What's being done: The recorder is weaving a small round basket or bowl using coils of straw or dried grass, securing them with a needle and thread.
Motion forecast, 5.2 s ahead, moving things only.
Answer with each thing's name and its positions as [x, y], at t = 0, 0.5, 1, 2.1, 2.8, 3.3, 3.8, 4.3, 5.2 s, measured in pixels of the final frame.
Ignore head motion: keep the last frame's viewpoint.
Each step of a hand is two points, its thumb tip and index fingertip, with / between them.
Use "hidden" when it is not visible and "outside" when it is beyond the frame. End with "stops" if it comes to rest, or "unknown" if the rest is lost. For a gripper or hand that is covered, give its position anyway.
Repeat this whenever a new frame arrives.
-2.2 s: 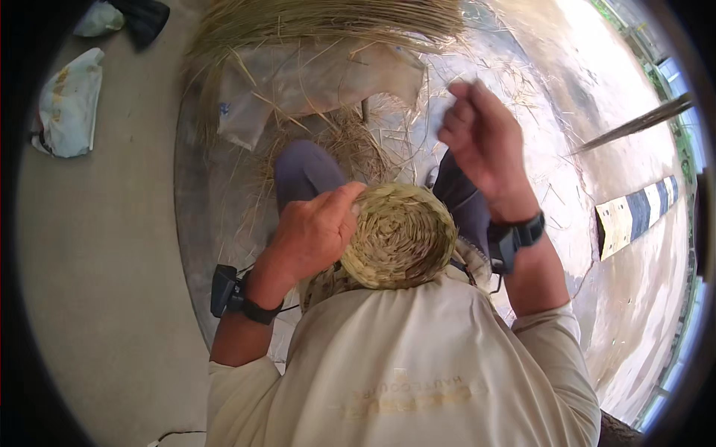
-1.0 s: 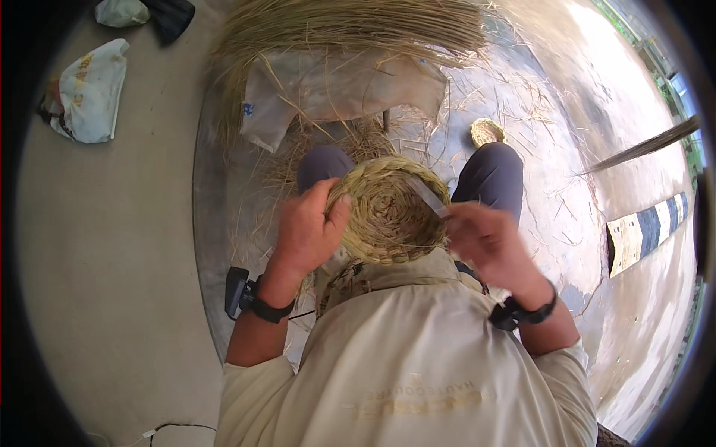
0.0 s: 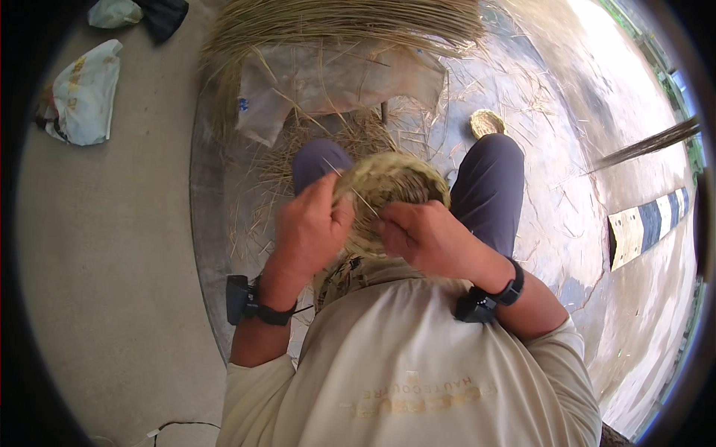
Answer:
coiled straw basket in progress: [392, 202] [400, 224] [413, 218] [394, 233] [401, 231] [426, 196] [432, 207] [430, 208] [421, 208]
large metal needle with thread: [365, 202] [365, 145] [385, 139] hidden hidden hidden [451, 192] [455, 202] [446, 187]
left hand: [345, 197]/[339, 174] [372, 207]/[371, 181] [378, 209]/[382, 182] [368, 204]/[387, 178] [376, 205]/[385, 179] [372, 193]/[372, 174] [389, 193]/[391, 184] [388, 196]/[389, 185] [384, 204]/[381, 182]
right hand: [385, 227]/[389, 229] [390, 173]/[405, 175] [411, 125]/[394, 124] [440, 196]/[442, 194] [411, 204]/[421, 194] [454, 182]/[462, 182] [462, 197]/[466, 188] [460, 199]/[464, 188] [448, 190]/[453, 177]

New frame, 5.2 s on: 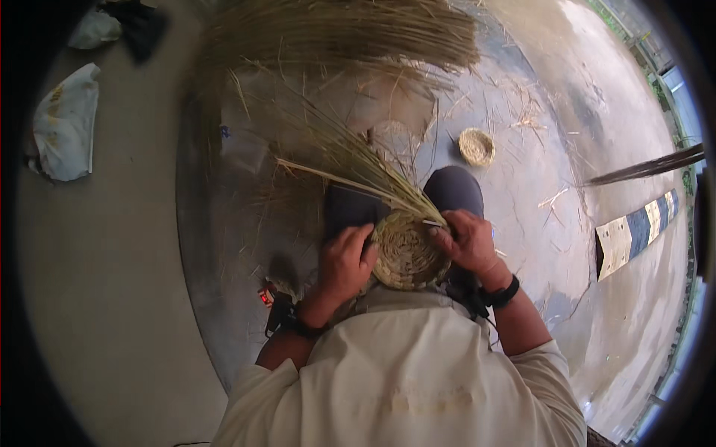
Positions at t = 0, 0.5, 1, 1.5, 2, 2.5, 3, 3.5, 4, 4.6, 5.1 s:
large metal needle with thread: [434, 223] [497, 274] [497, 274] [497, 274] hidden hidden hidden hidden hidden hidden hidden
small bunch of straw stalks: hidden hidden hidden hidden hidden [370, 69] [372, 69] [370, 57] [379, 71] [376, 77] [380, 88]
left hand: [372, 247]/[369, 227] [365, 245]/[363, 226] [360, 254]/[357, 229] [359, 257]/[358, 230] [363, 259]/[362, 230] [365, 260]/[364, 230] [363, 260]/[363, 230] [366, 259]/[362, 228] [369, 259]/[362, 228] [355, 77]/[356, 49] [363, 58]/[361, 54]
right hand: [436, 231]/[442, 217] [518, 216]/[501, 217] [512, 247]/[508, 233] [416, 262]/[421, 258] [453, 120]/[450, 114] [417, 88]/[420, 74] [424, 87]/[428, 71] [428, 73]/[432, 75] [438, 75]/[439, 80] [432, 90]/[435, 92] [430, 98]/[436, 88]

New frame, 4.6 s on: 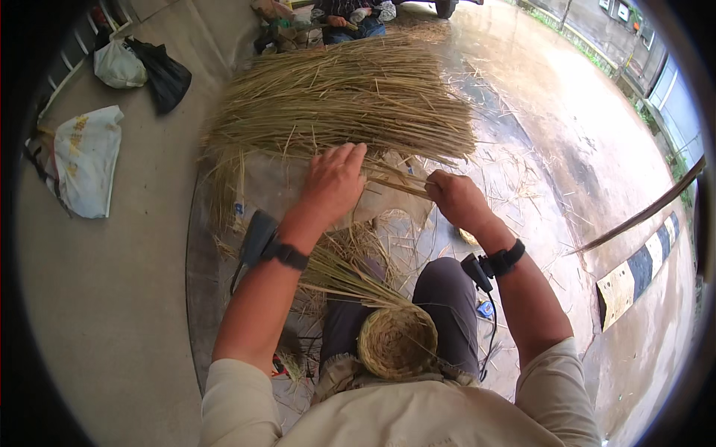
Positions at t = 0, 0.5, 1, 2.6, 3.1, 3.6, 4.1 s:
small bunch of straw stalks: [378, 177] [382, 185] [376, 173] [179, 164] [374, 235] [389, 271] [364, 286]
left hand: [360, 176]/[360, 148] [367, 154]/[365, 150] [359, 154]/[356, 142] unknown
right hand: [429, 188]/[433, 188] [428, 196]/[434, 184] [429, 183]/[432, 177] [429, 170]/[432, 167] [510, 171]/[486, 165] [478, 222]/[468, 204] [427, 295]/[426, 279]

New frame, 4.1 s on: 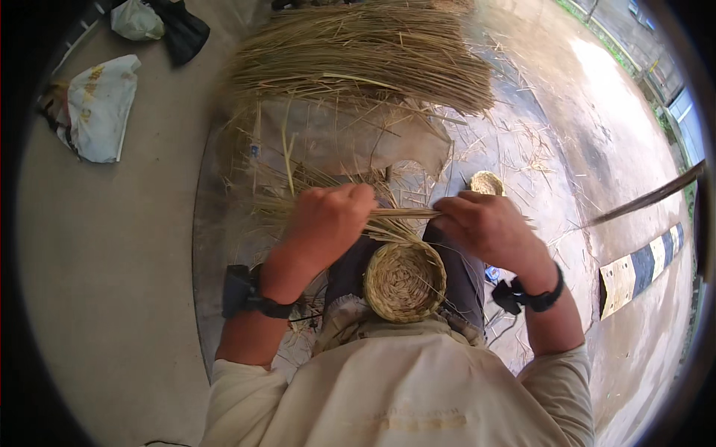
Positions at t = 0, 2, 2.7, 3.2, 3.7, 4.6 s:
small bunch of straw stalks: [380, 212] [229, 161] [318, 235] [319, 237] [371, 222] [394, 261]
left hand: [361, 210]/[357, 203] [134, 214]/[140, 238] [218, 258]/[212, 270] [208, 268]/[207, 275] [361, 252]/[366, 209] [391, 264]/[380, 257]
right hand: [443, 224]/[442, 208] [507, 195]/[511, 176] [425, 248]/[416, 198] [391, 228]/[387, 207] [385, 239]/[388, 230] [414, 238]/[406, 231]

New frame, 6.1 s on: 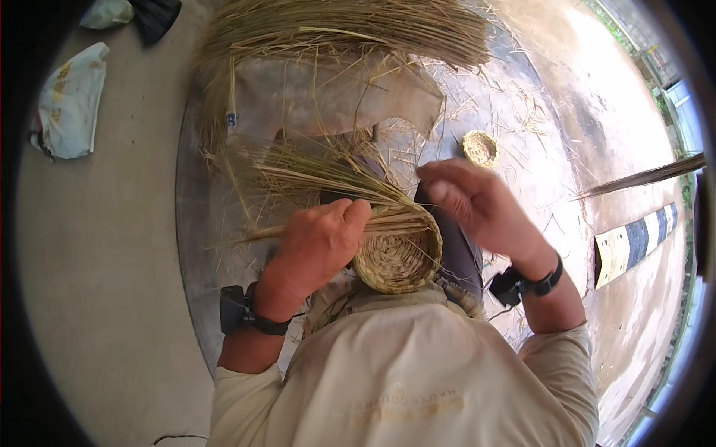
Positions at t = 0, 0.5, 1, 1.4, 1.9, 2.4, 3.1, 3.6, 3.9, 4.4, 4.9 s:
coiled straw basket in progress: [396, 248] [396, 248] [396, 247] [397, 250] [396, 251] [395, 254] [397, 254] [396, 258] [398, 257] [401, 259] [401, 263]
small bunch of straw stalks: [367, 225] [319, 248] [196, 222] [341, 222] [354, 214] [367, 208] [324, 206] [292, 213] [284, 207] [287, 256] [276, 276]
left hand: [356, 228]/[356, 220] [365, 253]/[356, 245] [199, 221]/[197, 216] [347, 228]/[344, 189] [359, 223]/[356, 197] [365, 213]/[350, 208] [371, 220]/[360, 211] [394, 228]/[404, 194] [373, 228]/[362, 213] [374, 233]/[369, 223] [374, 239]/[369, 228]
right hand: [427, 212]/[418, 188] [388, 258]/[402, 248] [406, 198]/[411, 180] [388, 204]/[397, 196] [393, 197]/[400, 192] [395, 193]/[399, 198] [392, 210]/[392, 205] [389, 222]/[389, 208] [395, 227]/[394, 207] [408, 229]/[406, 204] [451, 278]/[452, 271]

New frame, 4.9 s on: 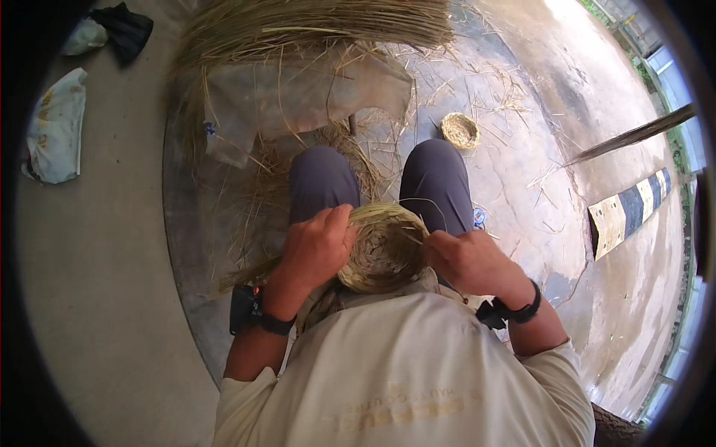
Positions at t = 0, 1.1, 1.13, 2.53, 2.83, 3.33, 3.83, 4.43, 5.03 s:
coiled straw basket in progress: [383, 247] [376, 244] [376, 243] [371, 215] [375, 208] [371, 208] [390, 233] [278, 230] [336, 259]
large metal needle with thread: hidden [347, 277] [349, 277] hidden hidden [304, 162] [340, 132] [351, 171] [359, 198]
small bunch of straw stalks: [260, 272] [246, 277] [246, 276] hidden hidden [239, 272] [238, 248] [153, 262] [206, 263]
left hand: [354, 226]/[348, 214] [349, 227]/[350, 205] [349, 226]/[349, 205] [322, 204]/[315, 186] [325, 206]/[318, 191] [322, 205]/[313, 184] [351, 223]/[355, 200] [240, 221]/[235, 198] [304, 237]/[322, 208]
right hand: [438, 257]/[438, 251] [371, 264]/[355, 248] [375, 271]/[359, 255] [372, 245]/[370, 233] [360, 235]/[362, 228] [345, 230]/[353, 223] [346, 162]/[361, 165] [567, 70]/[550, 38] [370, 215]/[366, 203]

